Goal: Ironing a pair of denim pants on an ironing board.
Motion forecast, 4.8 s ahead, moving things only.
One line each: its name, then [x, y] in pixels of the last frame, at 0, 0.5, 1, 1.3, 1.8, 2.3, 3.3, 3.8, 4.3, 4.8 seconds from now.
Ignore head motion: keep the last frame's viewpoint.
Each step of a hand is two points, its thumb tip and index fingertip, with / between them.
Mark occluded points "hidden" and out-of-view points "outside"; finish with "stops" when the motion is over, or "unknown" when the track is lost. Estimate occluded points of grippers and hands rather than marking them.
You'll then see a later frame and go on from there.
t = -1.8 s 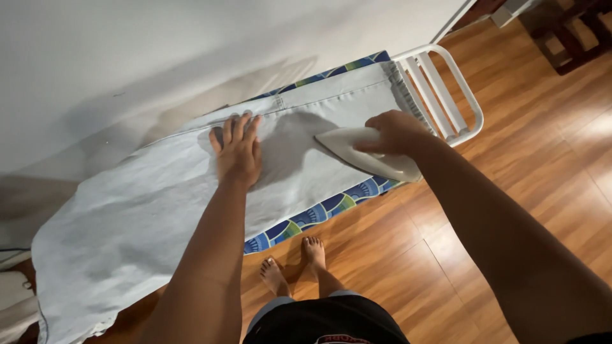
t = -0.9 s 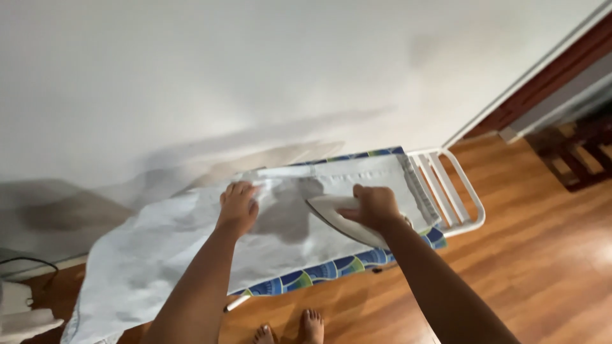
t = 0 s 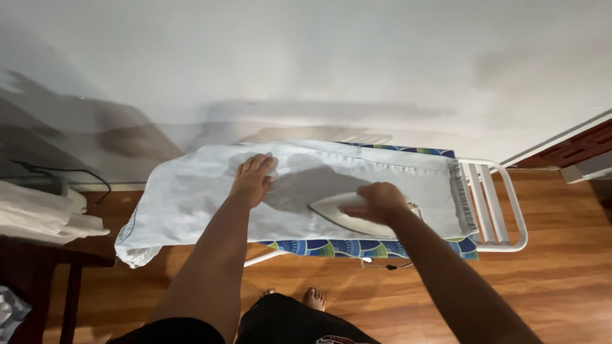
white clothes iron: [360, 213] [354, 215] [354, 211] [344, 214] [343, 200] [362, 181] [346, 213] [335, 210] [322, 215] [301, 195]
left hand: [272, 179]/[273, 160] [272, 186]/[268, 161] [265, 182]/[268, 163] [262, 184]/[266, 163] [268, 203]/[269, 159] [265, 217]/[268, 156] [263, 171]/[269, 159] [261, 171]/[269, 158] [259, 160]/[266, 157] [228, 154]/[231, 150]
right hand: [343, 213]/[360, 201] [337, 219]/[359, 208] [338, 202]/[350, 204] [327, 208]/[351, 208] [327, 189]/[345, 189] [351, 163]/[373, 166] [327, 230]/[349, 220] [321, 217]/[344, 205] [306, 224]/[328, 211] [280, 193]/[301, 185]

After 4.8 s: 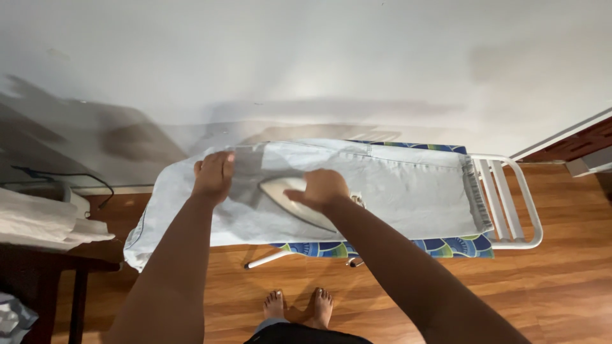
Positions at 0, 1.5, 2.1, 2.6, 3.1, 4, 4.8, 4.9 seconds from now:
white clothes iron: [306, 201] [331, 177] [376, 181] [323, 168] [399, 195] [381, 194] [431, 192] [427, 193]
left hand: [230, 159]/[233, 154] [240, 199]/[229, 155] stops
right hand: [285, 199]/[306, 190] [316, 160]/[339, 159] [362, 167]/[387, 168] [308, 157]/[331, 155] [386, 180]/[413, 186] [364, 194]/[384, 191] [418, 181]/[437, 184] [411, 186]/[430, 183]

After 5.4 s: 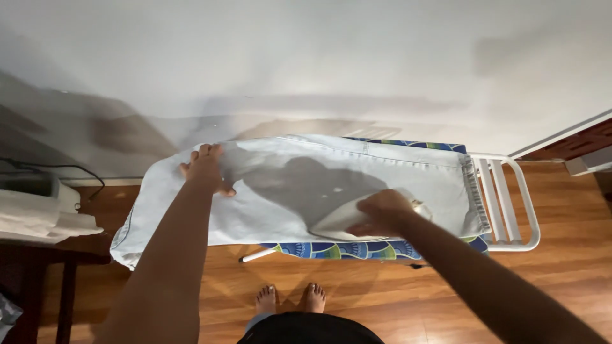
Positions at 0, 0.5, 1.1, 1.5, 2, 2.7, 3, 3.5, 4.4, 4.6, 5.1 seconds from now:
white clothes iron: [365, 218] [289, 213] [380, 173] [367, 163] [418, 181] [433, 211] [436, 187] [393, 202] [307, 199] [310, 181] [297, 170]
left hand: [231, 196]/[221, 152] [222, 155]/[218, 149] [245, 166]/[218, 147] [246, 170]/[219, 149] [246, 169]/[219, 147] [247, 169]/[219, 146] [247, 169]/[222, 147] [243, 169]/[220, 147] [218, 175]/[213, 154] stops
right hand: [351, 234]/[366, 220] [270, 214]/[293, 205] [367, 158]/[391, 152] [355, 156]/[379, 148] [405, 176]/[419, 174] [423, 222]/[440, 216] [424, 175]/[446, 180] [380, 216]/[391, 205] [292, 211]/[300, 194] [294, 176]/[319, 167] [278, 157]/[305, 146]

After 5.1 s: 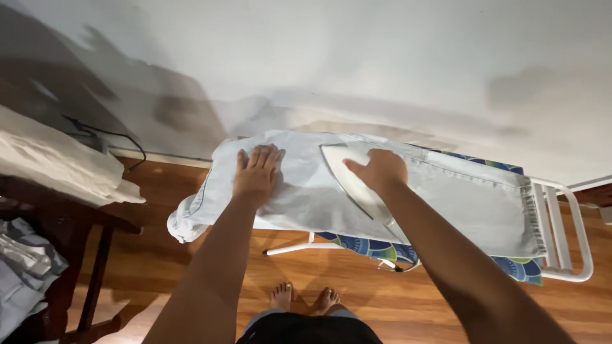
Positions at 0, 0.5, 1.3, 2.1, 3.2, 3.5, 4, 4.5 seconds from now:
white clothes iron: [360, 180] [369, 174] [331, 211] [362, 183] [387, 227] [368, 221] [337, 215] [328, 204]
left hand: [275, 170]/[277, 151] [274, 173]/[276, 152] [260, 170]/[272, 157] stops
right hand: [345, 163]/[371, 156] [356, 159]/[380, 156] [320, 217]/[331, 199] [347, 175]/[370, 171] [375, 234]/[389, 226] [350, 227]/[368, 222] [319, 220]/[334, 204] [309, 203]/[330, 194]

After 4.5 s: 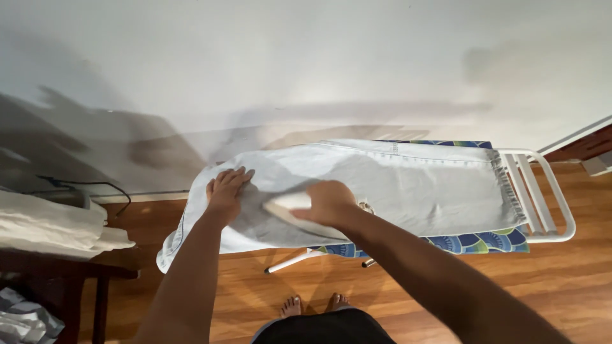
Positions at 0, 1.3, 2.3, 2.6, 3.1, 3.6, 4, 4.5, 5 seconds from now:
white clothes iron: [311, 212] [435, 197] [421, 215] [377, 206] [350, 195] [335, 185] [325, 179] [396, 193] [517, 230]
left hand: [237, 191]/[250, 175] [272, 191]/[270, 170] [281, 193]/[276, 165] [258, 182]/[270, 167] [250, 183]/[264, 166] [242, 165]/[258, 164] [244, 167]/[257, 164] [272, 177]/[267, 161] [281, 179]/[267, 157]
right hand: [292, 215]/[312, 202] [420, 184]/[443, 186] [411, 223]/[420, 211] [358, 204]/[379, 193] [334, 193]/[350, 177] [318, 175]/[341, 169] [311, 170]/[332, 160] [382, 176]/[405, 181] [505, 200]/[529, 220]

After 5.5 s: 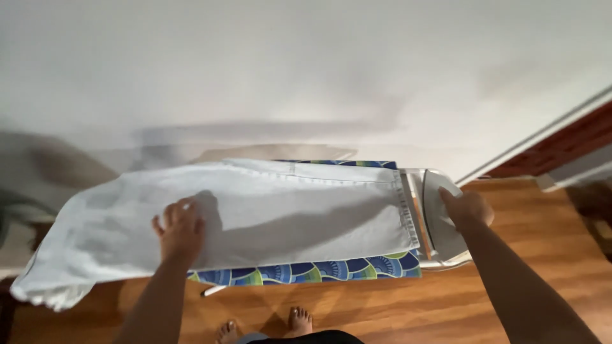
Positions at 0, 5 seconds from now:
white clothes iron: [446, 216] [447, 235]
light blue denim pants: [229, 217] [250, 215]
left hand: [202, 220]/[193, 203] [232, 255]/[247, 260]
right hand: [440, 189]/[454, 209] [489, 145]/[489, 164]

